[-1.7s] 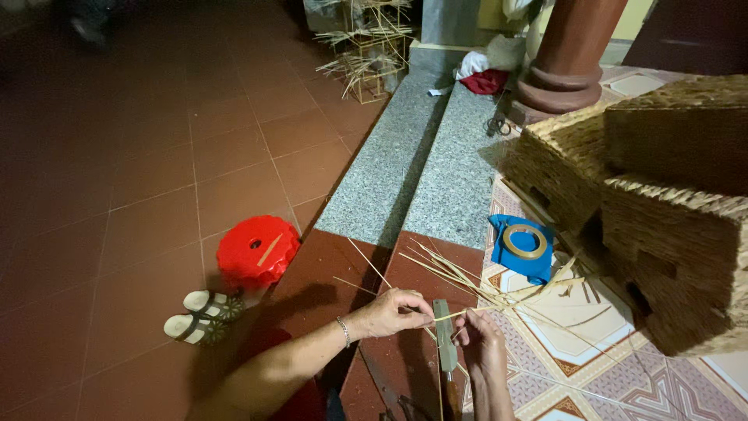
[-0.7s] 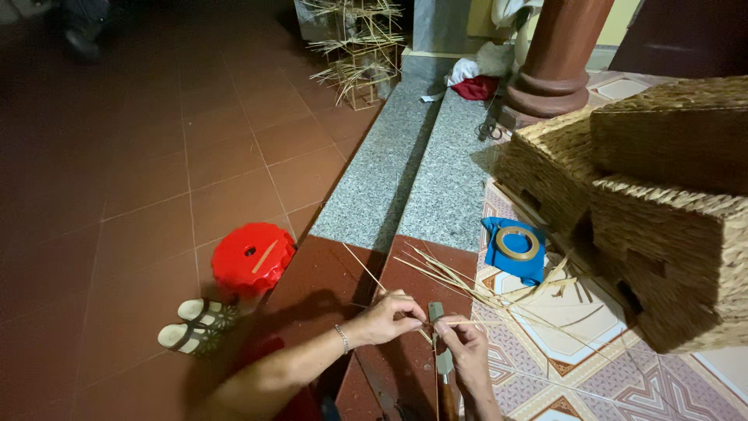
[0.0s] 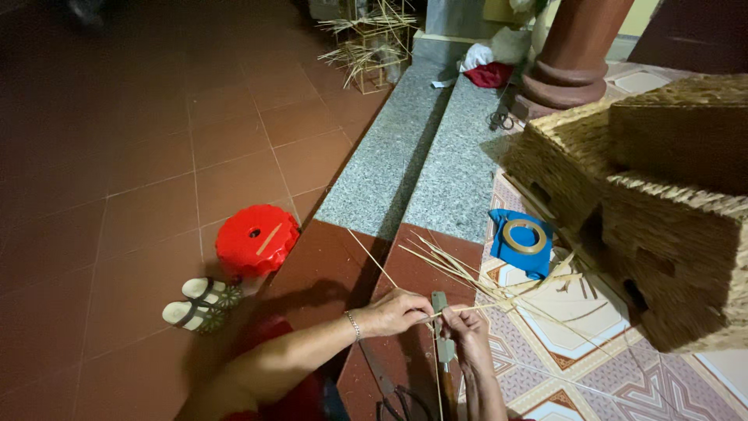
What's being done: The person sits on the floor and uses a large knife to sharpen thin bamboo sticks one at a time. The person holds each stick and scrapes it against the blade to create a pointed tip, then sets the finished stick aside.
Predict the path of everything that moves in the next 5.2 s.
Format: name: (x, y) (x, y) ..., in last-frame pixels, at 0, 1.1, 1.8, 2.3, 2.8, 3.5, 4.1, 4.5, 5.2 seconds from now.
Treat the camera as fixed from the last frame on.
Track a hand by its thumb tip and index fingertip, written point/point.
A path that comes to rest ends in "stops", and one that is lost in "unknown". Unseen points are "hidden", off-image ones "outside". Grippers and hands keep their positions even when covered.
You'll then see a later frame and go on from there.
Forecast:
split flexible bamboo strip: (444, 312) (445, 308) (447, 332) outside outside (465, 410) (472, 395) (468, 389) (464, 362)
left hand: (426, 317)/(429, 315) (419, 315)/(419, 316) (429, 331)/(430, 330) outside outside outside (445, 413)/(448, 392) (436, 390)/(446, 381) (447, 373)/(451, 352)
right hand: (447, 309)/(443, 313) (460, 297)/(454, 300) (453, 332)/(450, 332) outside outside (474, 401)/(469, 404) (498, 366)/(493, 369) (494, 351)/(490, 356) (507, 330)/(502, 333)

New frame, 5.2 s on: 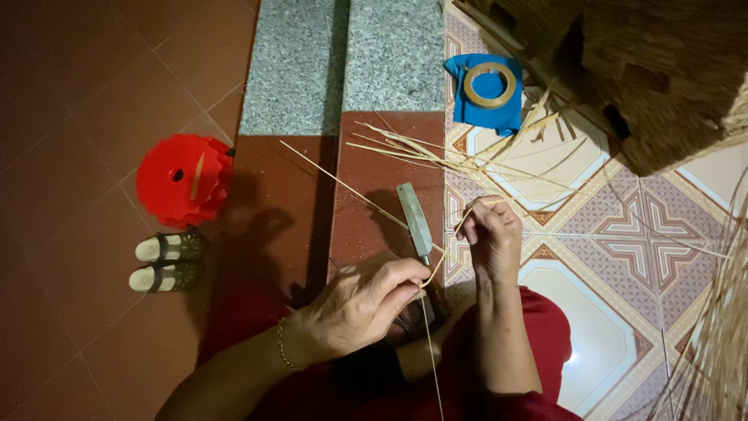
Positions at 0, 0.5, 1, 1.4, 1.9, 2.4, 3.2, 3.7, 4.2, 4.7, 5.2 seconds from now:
large knife with wooden handle: (422, 243) (422, 243) (422, 243) (422, 243) (422, 243) (422, 243) (422, 243) (422, 243) (422, 243) (424, 247) (487, 233)
split flexible bamboo strip: (439, 262) (445, 259) (442, 251) (481, 197) (407, 226) (417, 193) (424, 203) (459, 180) (444, 168) hidden hidden
long thin bamboo stick: (362, 198) (362, 198) (362, 198) (362, 198) (362, 198) (362, 198) (362, 198) (362, 198) (362, 198) (351, 201) (305, 210)
left hand: (421, 292)/(421, 273) (417, 288)/(422, 278) (419, 288)/(427, 275) (399, 294)/(401, 296) (368, 243)/(380, 226) (323, 233)/(328, 228) (278, 202)/(284, 197) (351, 194)/(356, 163) (377, 230)/(386, 223) (386, 226)/(396, 219) (374, 214)/(374, 218)
right hand: (481, 205)/(476, 209) (488, 203)/(483, 209) (481, 195)/(477, 200) (502, 194)/(497, 196) (429, 223)/(425, 222) (382, 283)/(390, 210) (504, 202)/(494, 196) (519, 190)/(519, 189) (453, 209)/(465, 216) (417, 258)/(430, 239) (498, 240)/(490, 204)

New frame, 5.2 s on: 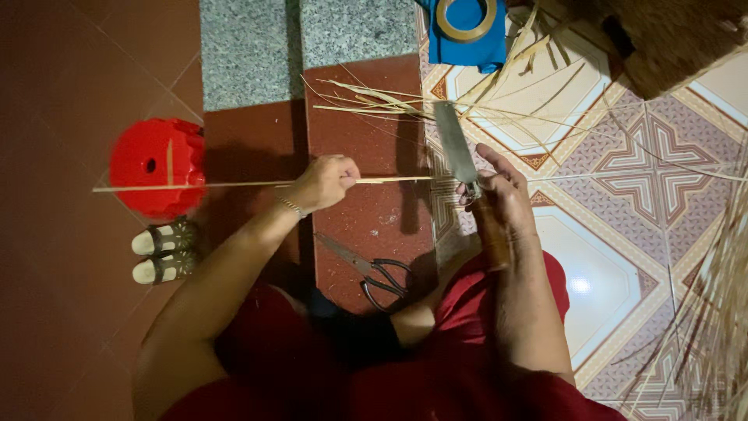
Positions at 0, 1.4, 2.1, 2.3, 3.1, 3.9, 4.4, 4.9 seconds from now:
large knife with wooden handle: (470, 184) (550, 163) (563, 155) (569, 159) (571, 148) (477, 169) (393, 152) (480, 159)
long thin bamboo stick: (275, 184) (341, 259) (341, 259) (341, 259) (338, 257) (260, 195) (265, 190) (375, 151)
thin bamboo sliver: hidden (356, 211) (352, 183) (358, 176) (382, 123) stops
left hand: (355, 177)/(357, 181) (405, 205)/(405, 201) (388, 175)/(397, 173) (401, 162)/(407, 163) (438, 248)/(448, 237) (335, 167)/(336, 170) (326, 159)/(329, 156) (296, 183)/(306, 186)
right hand: (488, 187)/(478, 148) (586, 152)/(551, 155) (585, 151)/(547, 150) (588, 153)/(557, 136) (592, 151)/(554, 131) (497, 166)/(463, 122) (407, 150)/(397, 133) (493, 128)/(489, 95)

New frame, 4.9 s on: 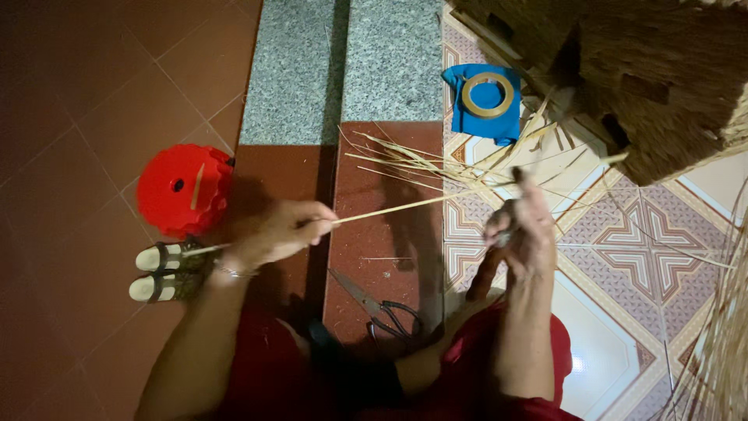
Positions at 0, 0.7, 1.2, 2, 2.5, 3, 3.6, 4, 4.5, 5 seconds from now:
large knife with wooden handle: (505, 228) (390, 254) (412, 240) (397, 248) (423, 233) (389, 253) (423, 235) (444, 229) (471, 220) (453, 220)
long thin bamboo stick: (403, 207) (440, 207) (423, 211) (375, 233) (361, 235) (336, 255) (315, 254) (295, 257) (261, 256) (128, 166)
left hand: (332, 226)/(338, 230) (372, 240)/(374, 241) (359, 241)/(365, 238) (359, 245)/(362, 240) (356, 240)/(365, 237) (364, 244)/(373, 239) (353, 245)/(364, 239) (336, 248)/(346, 242) (306, 247)/(314, 240) (149, 171)/(153, 168)
right hand: (512, 202)/(509, 174) (393, 256)/(392, 233) (414, 241)/(415, 217) (400, 249)/(402, 228) (422, 237)/(423, 215) (390, 254)/(389, 234) (423, 238)/(423, 218) (446, 228)/(450, 208) (472, 211)/(477, 193) (458, 220)/(446, 191)

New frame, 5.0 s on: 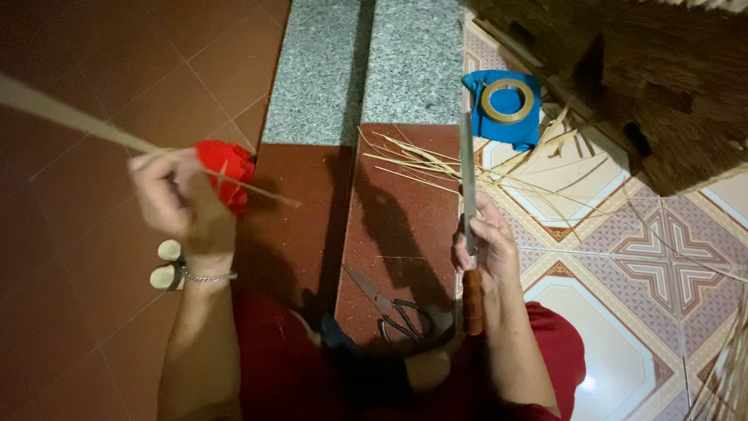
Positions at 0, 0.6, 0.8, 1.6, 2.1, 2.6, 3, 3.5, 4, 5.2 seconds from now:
large knife with wooden handle: (470, 222) (435, 239) (454, 230) (402, 249) (412, 242) (440, 233) (471, 227) (402, 250) (447, 232) (505, 221)
long thin bamboo stick: (164, 156) (425, 207) (477, 208) (548, 173) (540, 163) (504, 194) (472, 209) (434, 222) (400, 223) (353, 221)
left hand: (185, 159)/(189, 156) (373, 196)/(382, 202) (389, 220)/(396, 222) (385, 229)/(389, 229) (390, 235)/(392, 237) (371, 238)/(375, 241) (351, 238)/(356, 238) (375, 239)/(379, 238) (351, 236)/(356, 236) (305, 230)/(308, 229)
right hand: (475, 222)/(464, 193) (439, 237)/(430, 200) (458, 226)/(450, 196) (407, 249)/(404, 225) (419, 243)/(415, 225) (446, 234)/(449, 214) (475, 227)/(481, 207) (409, 250)/(408, 231) (452, 233)/(456, 214) (510, 216)/(516, 203)

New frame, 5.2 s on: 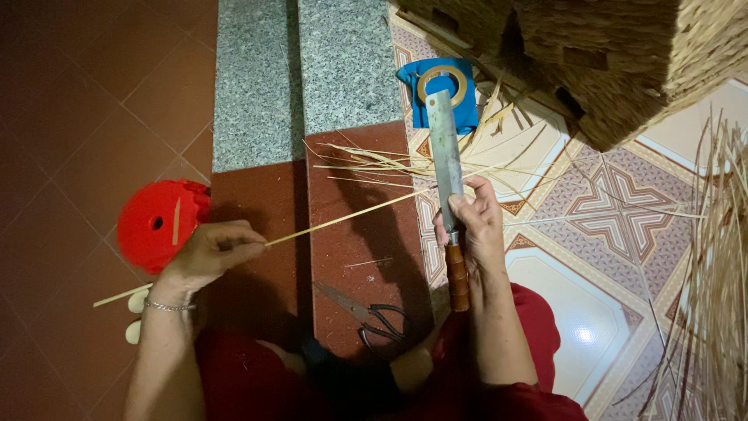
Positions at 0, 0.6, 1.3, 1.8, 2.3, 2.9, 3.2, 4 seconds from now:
large knife with wooden handle: (450, 201) (403, 218) (407, 214) (373, 251) (378, 236) (378, 247) stops
long thin bamboo stick: (304, 232) (276, 252) (205, 290) (238, 233) (238, 238) (248, 242) stops
left hand: (260, 251)/(263, 248) (308, 250)/(317, 240) (328, 229)/(332, 229) (316, 212)/(322, 204) (333, 221)/(334, 218) (340, 231)/(338, 227) (341, 230)/(339, 227) (342, 237)/(341, 234)
right hand: (453, 196)/(458, 182) (406, 218)/(411, 201) (407, 203)/(406, 193) (362, 229)/(352, 214) (384, 219)/(363, 206) (396, 238)/(357, 233) (400, 233)/(358, 236) (402, 240)/(357, 241)

